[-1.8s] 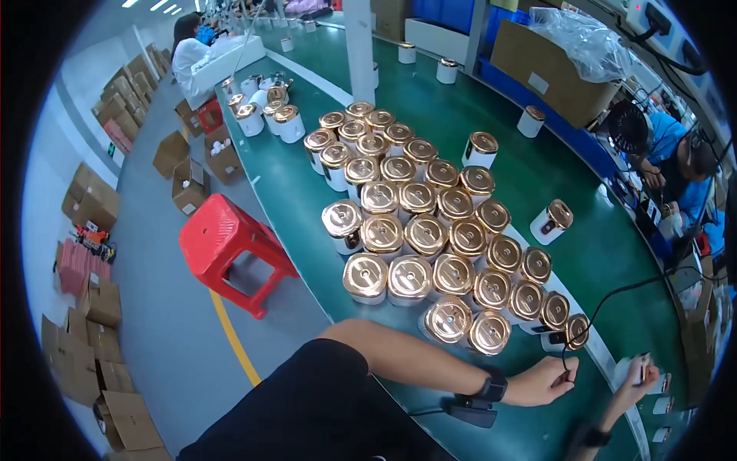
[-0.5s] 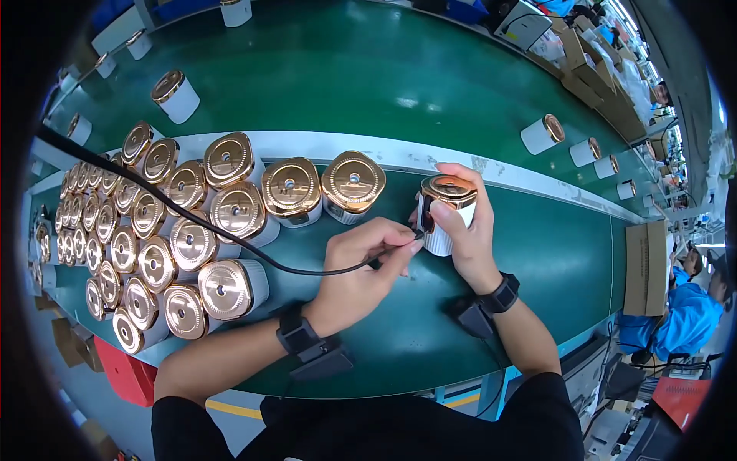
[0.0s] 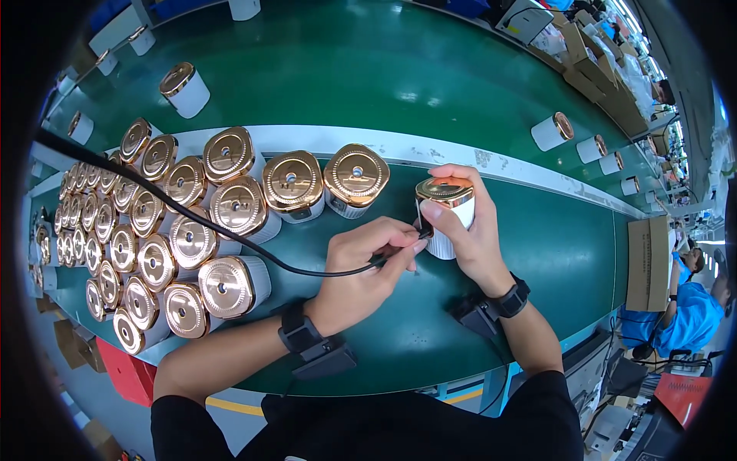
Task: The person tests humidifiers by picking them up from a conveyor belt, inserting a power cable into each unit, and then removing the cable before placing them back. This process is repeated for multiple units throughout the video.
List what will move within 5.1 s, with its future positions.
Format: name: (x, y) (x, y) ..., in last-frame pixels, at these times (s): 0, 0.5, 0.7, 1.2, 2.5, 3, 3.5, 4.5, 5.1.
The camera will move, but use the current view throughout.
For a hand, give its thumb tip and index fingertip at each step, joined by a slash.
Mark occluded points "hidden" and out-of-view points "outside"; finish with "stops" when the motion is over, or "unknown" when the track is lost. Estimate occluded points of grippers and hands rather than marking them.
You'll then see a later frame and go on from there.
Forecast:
black power cable: (374, 264) (377, 255) (387, 241) (380, 234) (384, 253) (379, 242) (385, 275) (386, 264) (392, 245)
white humidifier with gold lid: (444, 216) (445, 218) (526, 140) (603, 149) stops
white humidifier with gold lid: (184, 90) (184, 90) (184, 90) (184, 90) (440, 221) (514, 121) (559, 136) stops
white humidifier with gold lid: (244, 7) (244, 7) (244, 7) (244, 7) (244, 7) (244, 7) (339, 6) (455, 228) (499, 173)
right hand: (424, 210)/(437, 173) (426, 198)/(436, 169) (516, 110)/(532, 112) (273, 63)/(289, 11) (434, 220)/(430, 176) (503, 94)/(526, 98) outside (447, 210)/(442, 187) (495, 143)/(499, 137)

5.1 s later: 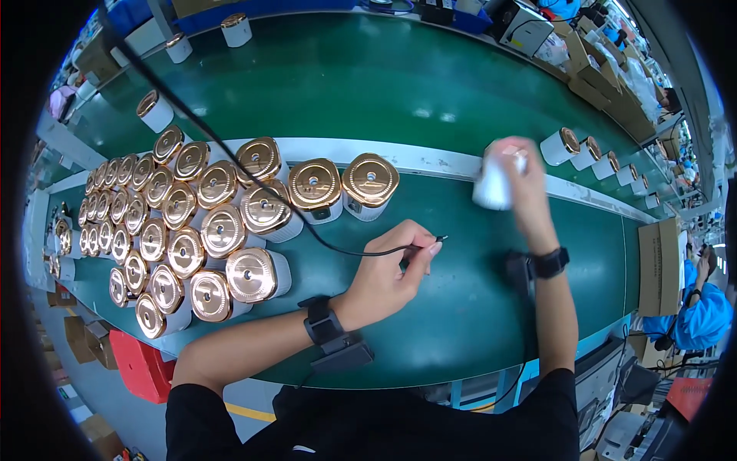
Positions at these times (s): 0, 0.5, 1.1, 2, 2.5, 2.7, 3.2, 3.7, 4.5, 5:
white humidifier with gold lid: (497, 179) (521, 129) (581, 143) stops
white humidifier with gold lid: (236, 29) (236, 29) (236, 29) (405, 38) (467, 219) (463, 224) (456, 224) (516, 130) (544, 129) (544, 129)
white humidifier with gold lid: (154, 111) (154, 111) (154, 111) (154, 111) (154, 111) (154, 111) (154, 111) (154, 111) (351, 53) (454, 197)
right hand: (498, 153)/(502, 147) (529, 124)/(543, 122) (428, 92)/(436, 73) (439, 29)/(404, 33) (452, 212)/(448, 182) (440, 219)/(445, 190) (439, 211)/(443, 189) (511, 112)/(530, 113) (403, 66)/(391, 53) (466, 197)/(443, 156)

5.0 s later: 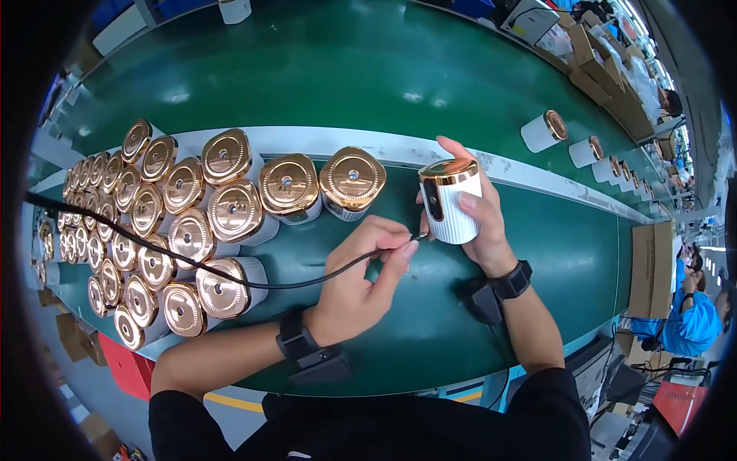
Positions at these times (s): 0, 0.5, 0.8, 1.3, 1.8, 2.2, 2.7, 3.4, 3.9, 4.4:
black power cable: (378, 251) (370, 257) (370, 258) (359, 245) (373, 231) (355, 236) (370, 253) (376, 252) (385, 243) (374, 230)
white humidifier with gold lid: (450, 201) (434, 218) (436, 217) (502, 100) (535, 116) stops
white humidifier with gold lid: (235, 9) (235, 9) (235, 9) (235, 9) (287, 8) (448, 151) (444, 226) (442, 232) (450, 219) (510, 106)
left hand: (409, 252)/(406, 247) (406, 253)/(402, 248) (409, 253)/(405, 251) (414, 242)/(410, 240) (416, 252)/(412, 247) (409, 240)/(404, 237) (412, 255)/(407, 251) (417, 260)/(414, 255) (416, 247)/(411, 245) (420, 239)/(409, 238)
right hand: (463, 196)/(437, 145) (436, 220)/(421, 163) (431, 220)/(421, 169) (506, 94)/(522, 93) (271, 2)/outside (461, 127)/(438, 107) (434, 203)/(420, 191) (420, 208)/(420, 206) (438, 182)/(443, 181) (496, 102)/(515, 92)

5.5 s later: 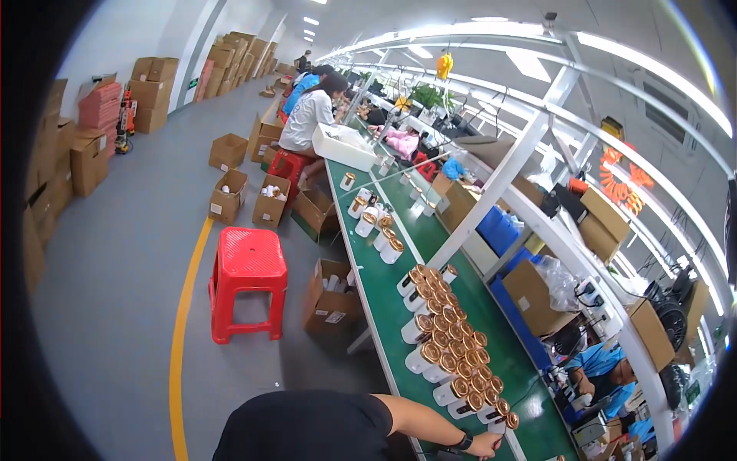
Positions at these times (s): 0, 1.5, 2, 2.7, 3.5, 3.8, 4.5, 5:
black power cable: (502, 436) hidden (486, 417) stops
left hand: (496, 453)/(496, 447) (444, 435)/(447, 423) (441, 431)/(438, 422) (433, 436)/(416, 428) outside outside outside (463, 455)/(470, 441)

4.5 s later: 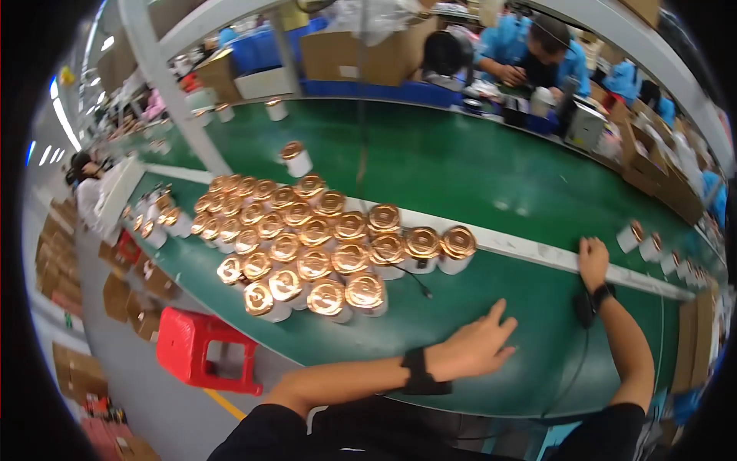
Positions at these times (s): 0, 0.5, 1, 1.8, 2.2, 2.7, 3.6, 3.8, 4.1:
black power cable: (415, 279) (415, 279) (415, 279) (415, 279) (415, 279) (415, 279) (469, 312) (462, 282) (462, 282)
white humidifier with gold lid: (296, 158) (296, 158) (296, 158) (296, 158) (360, 163) (510, 146) (530, 234) (523, 257) (510, 277)
left hand: (508, 353)/(511, 326) (439, 350)/(431, 326) (433, 324)/(424, 288) (472, 316)/(470, 292) (466, 330)/(466, 308) (461, 338)/(458, 321) (481, 329)/(480, 316) (476, 323)/(468, 314) (471, 301)/(463, 300)
right hand: (584, 240)/(587, 249) (594, 256)/(597, 249) (585, 239)/(586, 246) (591, 208)/(594, 206) (360, 174)/(334, 147) (507, 147)/(515, 137) (538, 230)/(540, 218) (529, 256)/(525, 233) (521, 279)/(504, 246)

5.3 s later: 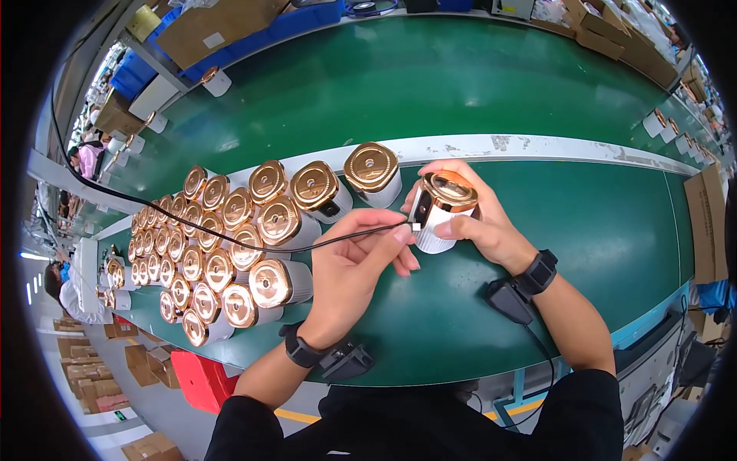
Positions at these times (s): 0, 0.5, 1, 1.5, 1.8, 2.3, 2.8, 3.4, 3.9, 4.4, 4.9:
black power cable: (378, 228) (374, 246) (365, 238) (398, 247) (402, 247) (381, 256) (356, 267) (353, 267) (352, 262) (350, 254) (355, 263)
white humidifier with gold lid: (442, 211) (440, 224) (441, 219) (507, 72) (521, 75) (543, 80) stops
white humidifier with gold lid: (215, 81) (215, 81) (215, 81) (215, 81) (215, 81) (301, 48) (443, 198) (411, 234) (403, 236) (474, 77) (475, 27)
left hand: (400, 230)/(401, 221) (405, 241)/(406, 235) (410, 231)/(409, 237) (430, 271)/(421, 272) (427, 272)/(418, 275) (432, 285)/(431, 288) (389, 264)/(383, 262) (381, 258)/(374, 255) (382, 258)/(375, 260) (383, 251)/(374, 258) (386, 260)/(374, 261)
right hand: (441, 231)/(422, 174) (431, 237)/(418, 179) (428, 208)/(424, 174) (502, 56)/(520, 58) (367, 25)/(380, 3) (276, 45)/(280, 35) (444, 175)/(430, 151) (395, 242)/(404, 192) (395, 230)/(407, 190) (459, 76)/(488, 71) (278, 380)/outside

